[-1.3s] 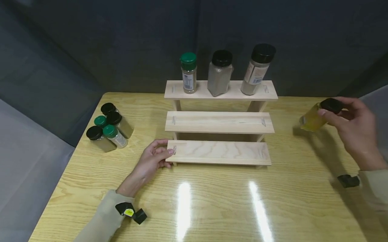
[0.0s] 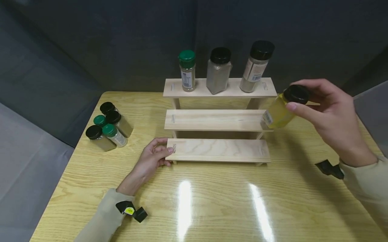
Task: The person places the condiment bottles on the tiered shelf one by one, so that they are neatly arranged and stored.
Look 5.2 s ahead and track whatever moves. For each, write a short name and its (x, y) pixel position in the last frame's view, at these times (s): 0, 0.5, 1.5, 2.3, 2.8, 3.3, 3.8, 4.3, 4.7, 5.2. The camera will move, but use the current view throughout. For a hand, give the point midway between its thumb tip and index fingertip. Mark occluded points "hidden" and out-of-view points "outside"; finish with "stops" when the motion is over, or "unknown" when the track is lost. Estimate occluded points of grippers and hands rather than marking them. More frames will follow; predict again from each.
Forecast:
black-capped jar of yellow spice: (284, 108) (266, 106) (257, 109) stops
left hand: (177, 144) (177, 144) (177, 144) (177, 144) (177, 144) (177, 144) (177, 144) (177, 144) (176, 144) (169, 149)
right hand: (293, 96) (274, 95) (263, 99) (263, 99) (280, 100) (289, 116) (270, 137) (266, 140) stops

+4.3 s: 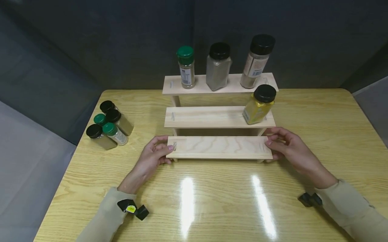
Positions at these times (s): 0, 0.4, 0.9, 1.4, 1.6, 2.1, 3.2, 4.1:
black-capped square jar of gray-brown spice: (102, 137) (102, 137) (102, 137) (102, 137) (102, 137) (103, 138) (88, 140) (143, 126)
left hand: (177, 142) (177, 142) (169, 147) (107, 133) (96, 127) (104, 128) (88, 133) (142, 119)

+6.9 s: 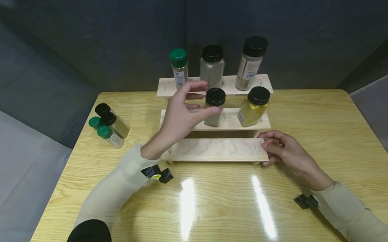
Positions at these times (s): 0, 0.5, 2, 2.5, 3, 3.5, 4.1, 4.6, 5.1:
green-capped bottle of white spice: (111, 137) (111, 137) (111, 137) (110, 137) (108, 137) (115, 136) (133, 119) (155, 110) (170, 105)
left hand: (216, 98) (181, 108) (115, 127) (116, 127) (114, 128) (121, 127) (138, 111) (160, 99) (177, 94)

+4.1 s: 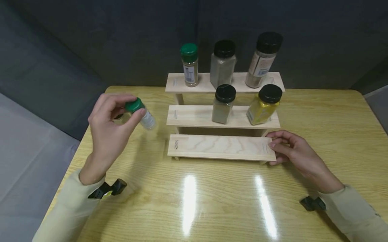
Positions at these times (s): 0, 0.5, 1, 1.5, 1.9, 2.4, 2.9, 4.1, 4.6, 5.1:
green-capped bottle of white spice: (142, 114) (164, 106) (179, 101) (186, 101) stops
left hand: (147, 106) (169, 95) (187, 90) (195, 91) (196, 92) (197, 92) (193, 93) (104, 106) (105, 111) (112, 114)

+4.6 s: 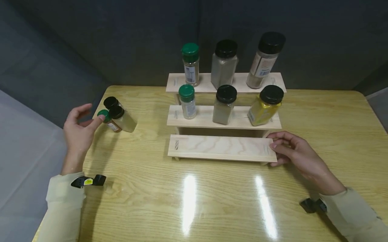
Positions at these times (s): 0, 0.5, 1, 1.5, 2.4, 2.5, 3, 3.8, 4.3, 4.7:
green-capped bottle of orange spice: (110, 121) (109, 121) (109, 121) (102, 125) (148, 134) (154, 135) (194, 142) (247, 142) (260, 140) (260, 142)
left hand: (105, 111) (112, 114) (112, 114) (104, 117) (150, 128) (157, 129) (198, 137) (256, 138) (270, 136) (271, 137)

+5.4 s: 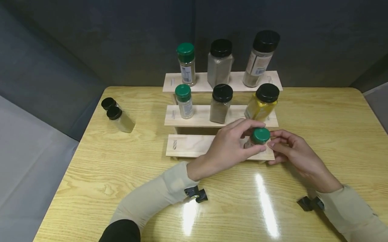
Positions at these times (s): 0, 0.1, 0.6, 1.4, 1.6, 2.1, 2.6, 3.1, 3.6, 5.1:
black-capped jar of tan spice: (121, 120) (121, 120) (121, 120) (121, 120) (121, 120) (121, 120) (119, 120) (120, 120) (123, 124) (202, 136)
left hand: (268, 136) (268, 135) (242, 138) (153, 125) (131, 113) (126, 111) (126, 111) (125, 112) (129, 115) (212, 131)

